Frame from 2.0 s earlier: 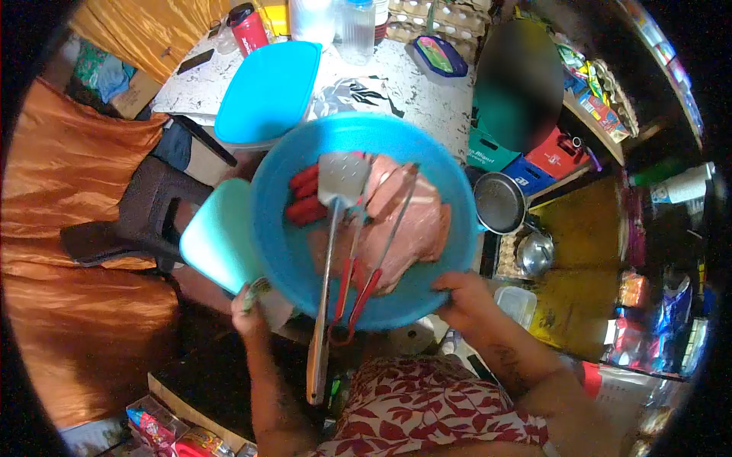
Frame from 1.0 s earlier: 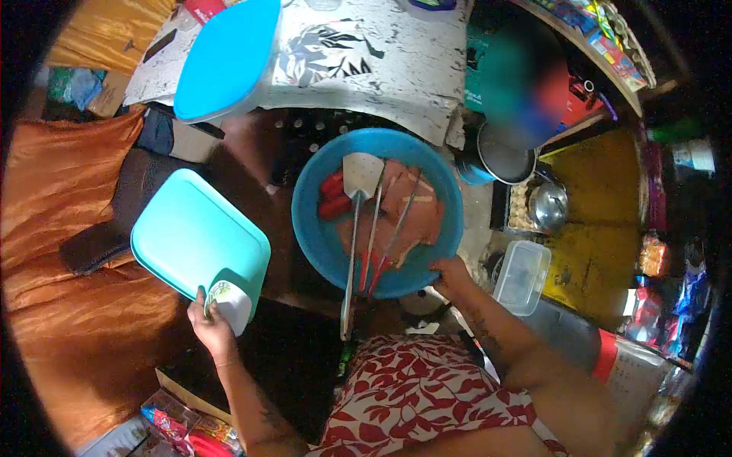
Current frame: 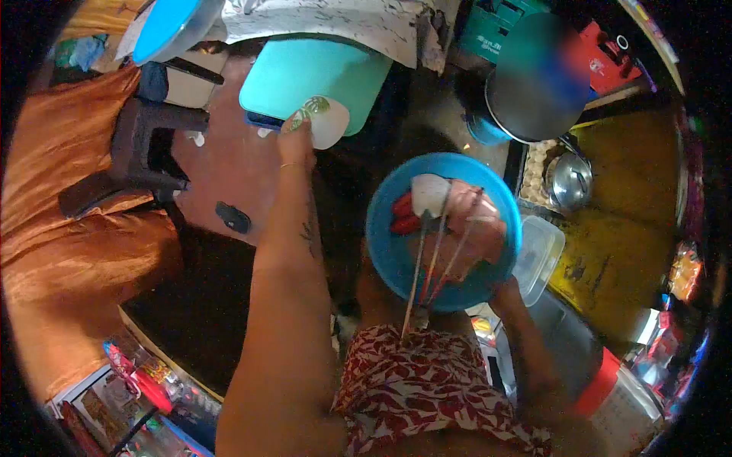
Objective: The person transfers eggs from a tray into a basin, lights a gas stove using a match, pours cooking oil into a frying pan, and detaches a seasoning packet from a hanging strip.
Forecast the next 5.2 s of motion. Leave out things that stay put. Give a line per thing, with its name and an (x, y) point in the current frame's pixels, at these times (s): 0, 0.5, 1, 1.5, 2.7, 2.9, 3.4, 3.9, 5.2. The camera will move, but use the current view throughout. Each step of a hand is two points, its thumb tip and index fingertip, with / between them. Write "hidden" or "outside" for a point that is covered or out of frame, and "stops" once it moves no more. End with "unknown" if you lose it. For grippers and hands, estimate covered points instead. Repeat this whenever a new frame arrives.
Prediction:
round blue plastic basin: (444, 232) (401, 235) (438, 215) (377, 221) (395, 193) (417, 134) outside outside outside
mint green plastic tray: (315, 82) (299, 82) (299, 82) (299, 82) (299, 82) (299, 82) (299, 82) (299, 82) hidden
small white bowl with leaf pattern: (323, 121) (306, 184) (335, 245) (323, 251) (244, 298) (233, 221) outside outside outside
metal spatula: (421, 246) (374, 251) (410, 231) (358, 243) (347, 216) (358, 174) (330, 61) (328, 57) hidden
red-handled metal tongs: (446, 249) (403, 250) (438, 230) (377, 233) (391, 234) (413, 177) (350, 10) (346, 6) hidden
pile of ham slices: (471, 228) (424, 236) (463, 215) (399, 216) (441, 185) (469, 127) outside outside outside
red hotdogs: (404, 214) (364, 218) (404, 196) (344, 214) (315, 184) (319, 126) outside outside hidden
left hand: (309, 120)/(302, 115) (294, 175)/(296, 171) (323, 238)/(323, 232) (308, 243)/(308, 240) (206, 266)/(222, 255) (179, 183)/(195, 171) outside outside unknown
right hand: (486, 282)/(484, 273) (440, 282)/(437, 272) (474, 261)/(474, 251) (424, 254)/(420, 242) (502, 307)/(494, 287) (564, 259)/(560, 215) outside outside unknown

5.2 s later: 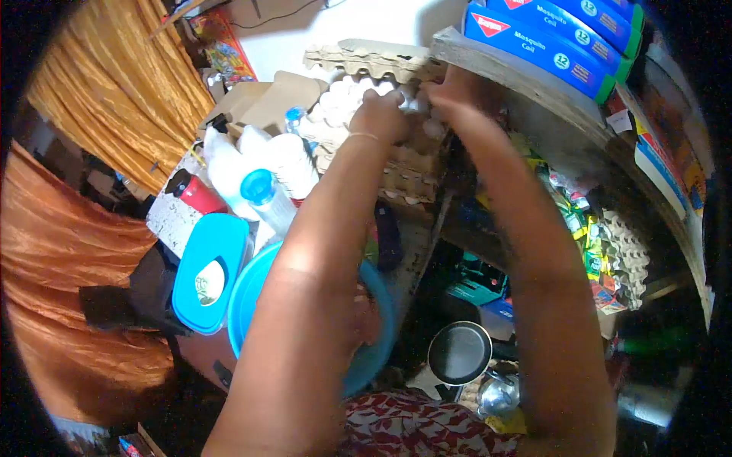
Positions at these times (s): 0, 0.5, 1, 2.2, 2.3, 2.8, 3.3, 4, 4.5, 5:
empty cardboard egg tray: (372, 59) (385, 70) hidden (334, 129) stops
white egg: hidden hidden hidden (335, 352) (327, 362) (254, 368) (233, 360) (239, 355) (255, 361) (275, 367)
white egg: hidden hidden hidden (332, 316) (326, 327) (310, 356) (324, 362) (297, 367) (257, 369) (283, 368)
white egg: hidden hidden hidden (369, 321) (363, 332) (345, 353) (358, 358) (337, 373) (292, 366) (292, 388)
right hand: (419, 83)/(449, 52) (418, 134)/(436, 122) unknown

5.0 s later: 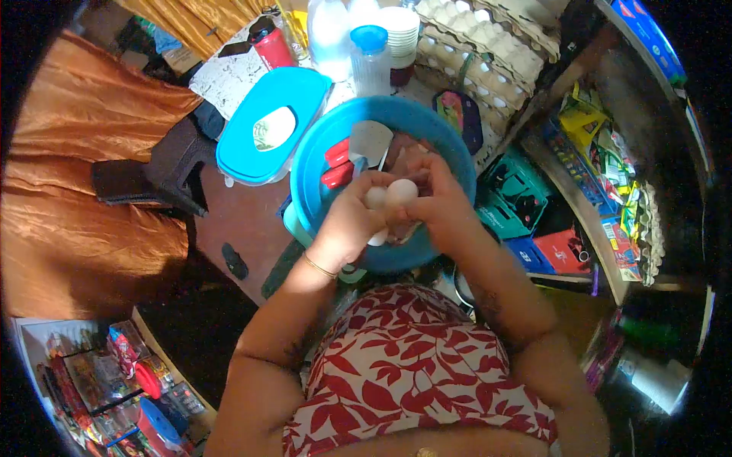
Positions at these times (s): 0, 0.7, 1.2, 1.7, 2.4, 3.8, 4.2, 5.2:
red-handled metal tongs: (376, 207) (376, 207) (376, 207) (376, 207) (376, 207) (324, 140) (311, 155) (324, 160)
pile of ham slices: (412, 154) (412, 154) (407, 179) (412, 174) (418, 179) (422, 165) stops
empty cardboard egg tray: (506, 5) (506, 5) (506, 5) (506, 5) (506, 5) (506, 5) (506, 5) outside
white egg: (376, 199) (275, 263) (321, 303) hidden hidden (374, 235) stops
white egg: (400, 192) (263, 225) (331, 267) (361, 228) (383, 228) (397, 234) stops
white egg: (377, 235) hidden hidden hidden hidden (400, 211) stops
left hand: (406, 212)/(395, 182) (268, 230)/(269, 214) (334, 278)/(335, 259) (372, 241)/(365, 224) (385, 244)/(380, 219) (313, 185)/(312, 170) (293, 186)/(293, 166) (324, 175)/(323, 146)
right hand: (401, 205)/(409, 171) (379, 217)/(370, 217) (374, 207)/(367, 196) (383, 213)/(379, 201) (441, 197)/(448, 182) (434, 150)/(432, 140) (445, 132)/(448, 119) (507, 10)/outside

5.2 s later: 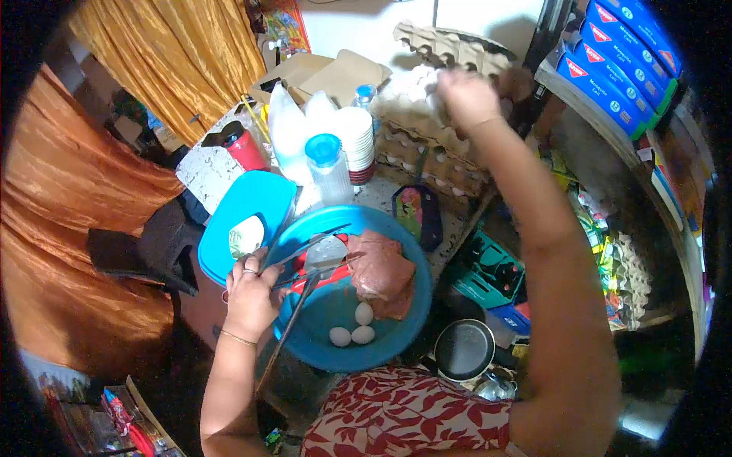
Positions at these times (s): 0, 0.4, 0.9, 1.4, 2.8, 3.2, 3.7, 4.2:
empty cardboard egg tray: (460, 51) (452, 67) stops
white egg: hidden hidden hidden hidden hidden (366, 218) (332, 297) (319, 294)
white egg: hidden hidden hidden hidden hidden (392, 229) (360, 273) (336, 307)
left hand: (284, 295)/(280, 270) (301, 291)/(295, 267) (334, 245)/(333, 225) (401, 88)/(394, 79) (331, 295)/(333, 288) (332, 317)/(333, 310) (329, 320)/(325, 315) (337, 338)/(328, 328)
right hand: (453, 96)/(450, 83) (412, 99)/(410, 85) (419, 92)/(414, 82) (412, 95)/(415, 86) (407, 82)/(412, 79) (370, 209)/(369, 208) (335, 300)/(339, 290) (412, 174)/(412, 172)

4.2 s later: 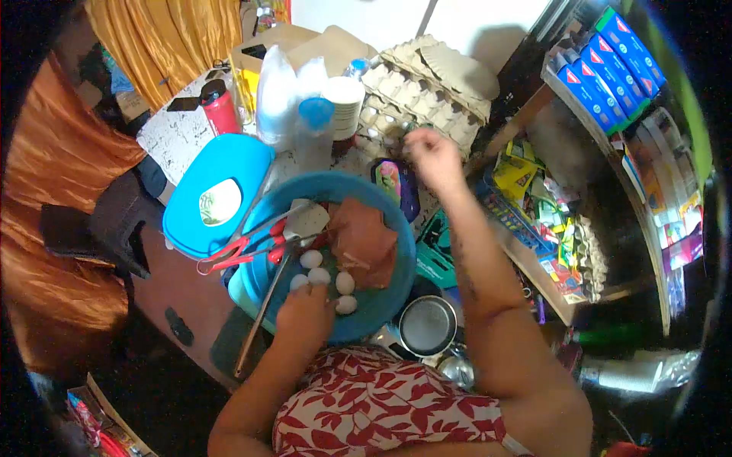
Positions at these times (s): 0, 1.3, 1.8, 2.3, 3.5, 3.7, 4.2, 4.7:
empty cardboard egg tray: (448, 71) (461, 59) (466, 64) (453, 75) (453, 75) (453, 75) (464, 49) (458, 52)
white egg: hidden hidden hidden (454, 80) (336, 231) (316, 258) stops
white egg: hidden hidden hidden (461, 92) (348, 254) (330, 279) stops
left hand: (330, 305)/(319, 295) (434, 128)/(430, 120) (448, 79)/(441, 77) (452, 80)/(435, 73) (327, 290)/(313, 278) (326, 294)/(313, 282) (324, 307)/(313, 295) (321, 303)/(312, 296)
right hand: (410, 142)/(407, 142) (457, 100)/(459, 89) (468, 85)/(472, 81) (468, 72)/(468, 65) (319, 259)/(321, 252) (339, 231)/(342, 226) (444, 73)/(443, 57) (425, 74)/(431, 66)

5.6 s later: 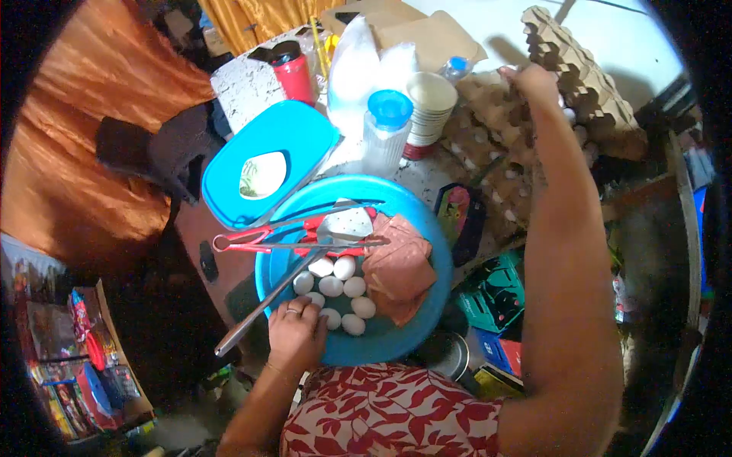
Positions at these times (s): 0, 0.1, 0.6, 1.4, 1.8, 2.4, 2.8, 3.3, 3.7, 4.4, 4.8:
metal spatula: (294, 273) (294, 273) (294, 273) (294, 273) (294, 273) (294, 273) (294, 273) (294, 273) (294, 273) (301, 268) (311, 268)
empty cardboard egg tray: (583, 86) (579, 81) (547, 120) stops
white egg: hidden hidden (501, 53) hidden hidden (360, 259) stops
white egg: hidden hidden (503, 72) (345, 290) (346, 291) (347, 292) (347, 292) hidden hidden (339, 286) (331, 289)
white egg: hidden hidden (519, 85) (353, 310) (355, 310) (358, 311) hidden hidden hidden (351, 292) (344, 295)
left hand: (322, 321)/(316, 307) (320, 320)/(314, 306) (314, 318)/(309, 308) (303, 331)/(301, 323) (292, 360)/(292, 358) (301, 355)/(301, 353) (301, 355)/(301, 353) (304, 354)/(303, 350) (306, 351)/(305, 349) (267, 318)/(271, 313) (255, 288)/(261, 273)
right hand: (505, 69)/(521, 77) (502, 72)/(522, 75) (504, 50)/(495, 60) (352, 318)/(347, 297) (334, 294)/(338, 275) (368, 331)/(360, 321) (352, 321)/(345, 307) (325, 315)/(317, 293) (335, 295)/(337, 279) (448, 263)/(457, 258) (444, 267)/(443, 266)

